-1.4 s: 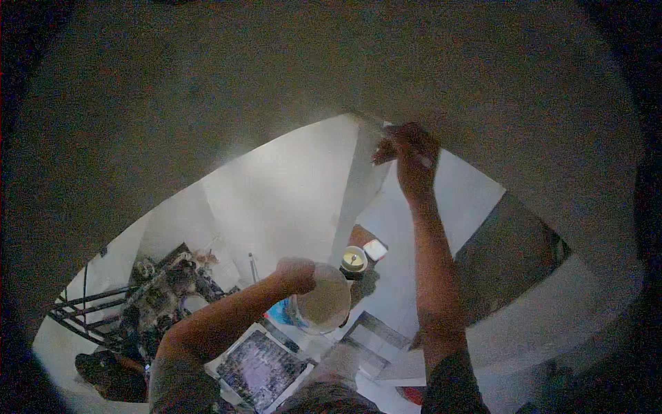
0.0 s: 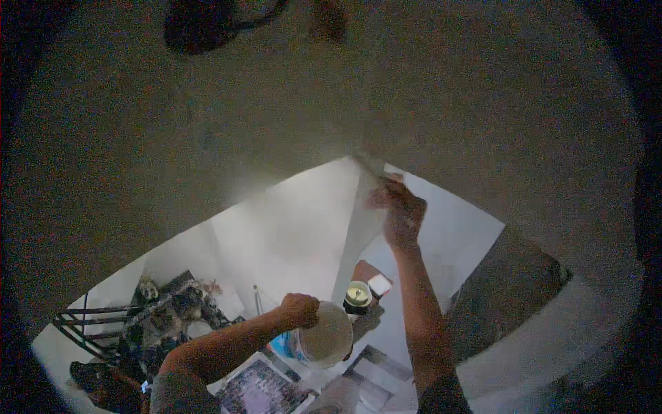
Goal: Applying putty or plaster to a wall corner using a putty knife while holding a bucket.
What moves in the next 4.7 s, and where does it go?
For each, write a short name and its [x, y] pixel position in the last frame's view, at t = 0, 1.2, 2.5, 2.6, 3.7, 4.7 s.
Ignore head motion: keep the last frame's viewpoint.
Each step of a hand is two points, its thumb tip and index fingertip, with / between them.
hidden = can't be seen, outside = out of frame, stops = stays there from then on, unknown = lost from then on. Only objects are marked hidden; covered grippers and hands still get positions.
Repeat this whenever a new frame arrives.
pale-handled applicator brush: [374, 173] [398, 69] [388, 116] [390, 120] [394, 46] [387, 152]
right hand: [388, 186]/[376, 180] [414, 73]/[414, 59] [409, 101]/[395, 101] [416, 106]/[399, 106] [395, 51]/[391, 52] [399, 149]/[390, 148]

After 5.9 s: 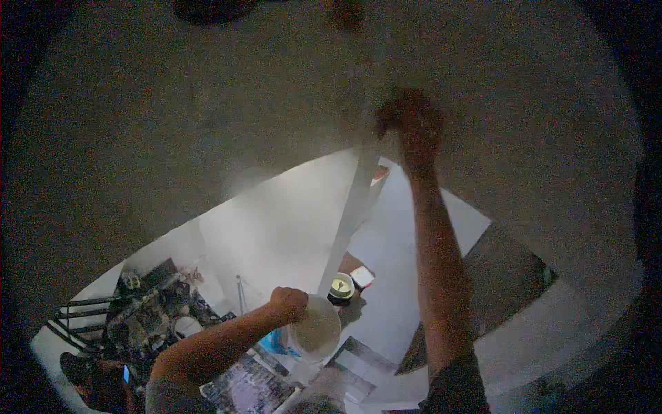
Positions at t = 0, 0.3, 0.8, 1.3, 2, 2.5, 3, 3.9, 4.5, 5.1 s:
pale-handled applicator brush: [383, 107] [396, 119] [396, 118] [386, 138] [355, 169] [377, 160] [362, 160] [379, 157] [359, 142] [376, 28]
right hand: [396, 111]/[389, 105] [408, 124]/[395, 123] [404, 125]/[399, 124] [402, 145]/[395, 144] [375, 166]/[369, 173] [391, 164]/[386, 169] [379, 165]/[380, 158] [401, 158]/[402, 143] [379, 153]/[362, 144] [403, 39]/[397, 30]

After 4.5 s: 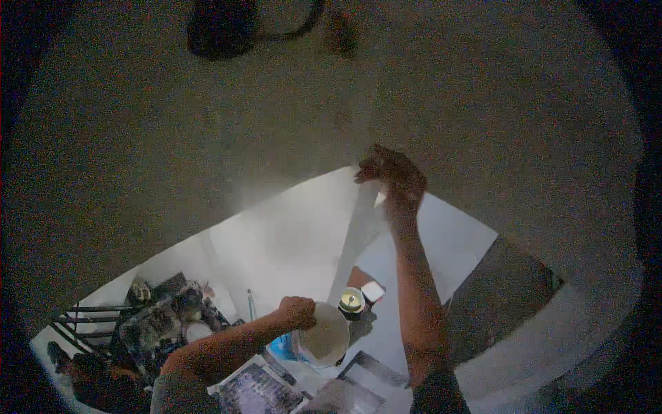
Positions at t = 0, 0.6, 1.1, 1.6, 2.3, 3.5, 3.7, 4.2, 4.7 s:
pale-handled applicator brush: [367, 155] [379, 45] [397, 32] [378, 8] [385, 309] [338, 354] [342, 354] [334, 353] [324, 351]
left hand: [311, 319]/[305, 312] [311, 323]/[306, 313] [311, 323]/[305, 313] [310, 322]/[306, 314] [309, 319]/[306, 312] [312, 334]/[310, 313] [309, 332]/[310, 312] [318, 328]/[318, 312] [317, 332]/[318, 315]
right hand: [387, 165]/[371, 157] [405, 54]/[399, 45] [417, 37]/[410, 29] [406, 17]/outside [404, 313]/[403, 315] [350, 360]/[346, 356] [362, 359]/[355, 357] [332, 357]/[333, 348] [316, 348]/[322, 332]

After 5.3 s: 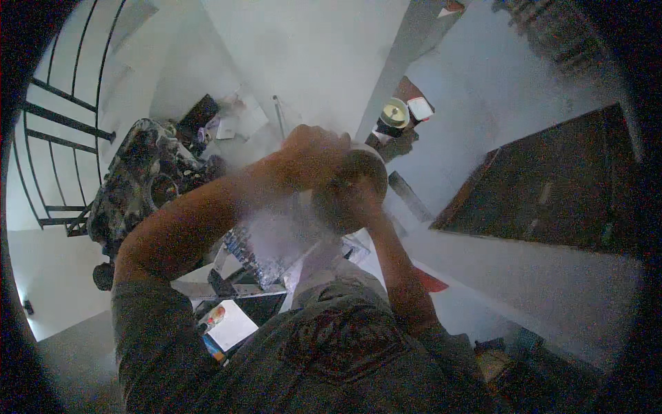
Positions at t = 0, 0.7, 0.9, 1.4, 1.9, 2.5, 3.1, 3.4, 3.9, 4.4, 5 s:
white plastic bucket with blue label: [345, 189] [340, 185] [343, 188] [338, 184] [338, 183] [333, 178] [337, 180] [335, 177] [328, 169] [287, 132] [289, 139]
pale-handled applicator brush: [354, 182] [350, 180] [355, 179] [350, 181] [351, 183] [351, 185] [363, 181] [362, 180] [373, 193] [335, 154] [332, 151]
left hand: [336, 163]/[345, 134] [334, 161]/[340, 130] [337, 162]/[343, 133] [329, 161]/[332, 134] [330, 159]/[335, 129] [318, 161]/[324, 130] [323, 158]/[333, 135] [317, 155]/[335, 132] [296, 146]/[300, 108] [262, 106]/[267, 88] [256, 108]/[263, 82]
right hand: [351, 173]/[346, 161] [342, 172]/[344, 155] [353, 168]/[352, 156] [338, 179]/[338, 165] [335, 198]/[337, 181] [347, 198]/[349, 182] [357, 187]/[358, 175] [362, 187]/[363, 180] [373, 196]/[376, 185] [341, 162]/[340, 152] [340, 168]/[343, 154]

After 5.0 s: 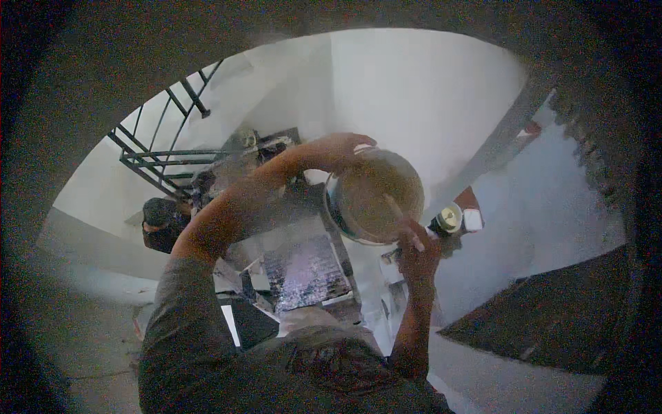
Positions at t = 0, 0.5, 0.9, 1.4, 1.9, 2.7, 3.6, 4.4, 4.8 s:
white plastic bucket with blue label: [374, 197] [385, 218] [385, 217] [380, 211] [379, 213] [382, 216] [380, 214] [379, 223] [382, 215]
pale-handled applicator brush: [401, 218] [413, 244] [410, 242] [398, 235] [389, 233] [395, 238] [389, 226] [406, 221] [544, 126]
left hand: [363, 162]/[374, 146] [372, 191]/[386, 176] [370, 194]/[386, 172] [371, 197]/[381, 185] [373, 193]/[385, 180] [371, 193]/[381, 178] [370, 192]/[376, 179] [364, 197]/[370, 187] [365, 196]/[374, 179]
right hand: [402, 233]/[408, 224] [414, 254]/[416, 245] [411, 247]/[411, 244] [401, 234]/[407, 235] [391, 244]/[394, 237] [401, 242]/[400, 231] [396, 239]/[401, 234] [437, 233]/[426, 224] [569, 188]/[553, 167]

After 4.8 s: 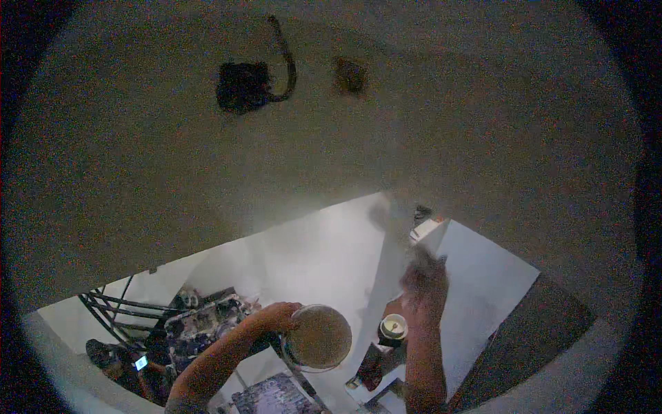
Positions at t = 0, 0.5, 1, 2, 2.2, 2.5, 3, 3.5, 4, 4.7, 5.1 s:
pale-handled applicator brush: [398, 230] [430, 83] [402, 69] [363, 58] [339, 49] [412, 73] [410, 65] [397, 76] [394, 60] [412, 52] [346, 41]
right hand: [433, 255]/[417, 250] [440, 94]/[434, 87] [408, 84]/[407, 73] [373, 80]/[375, 69] [367, 75]/[368, 64] [422, 86]/[419, 76] [399, 83]/[412, 69] [395, 85]/[400, 75] [392, 83]/[395, 68] [401, 62]/[404, 55] [354, 62]/[357, 52]

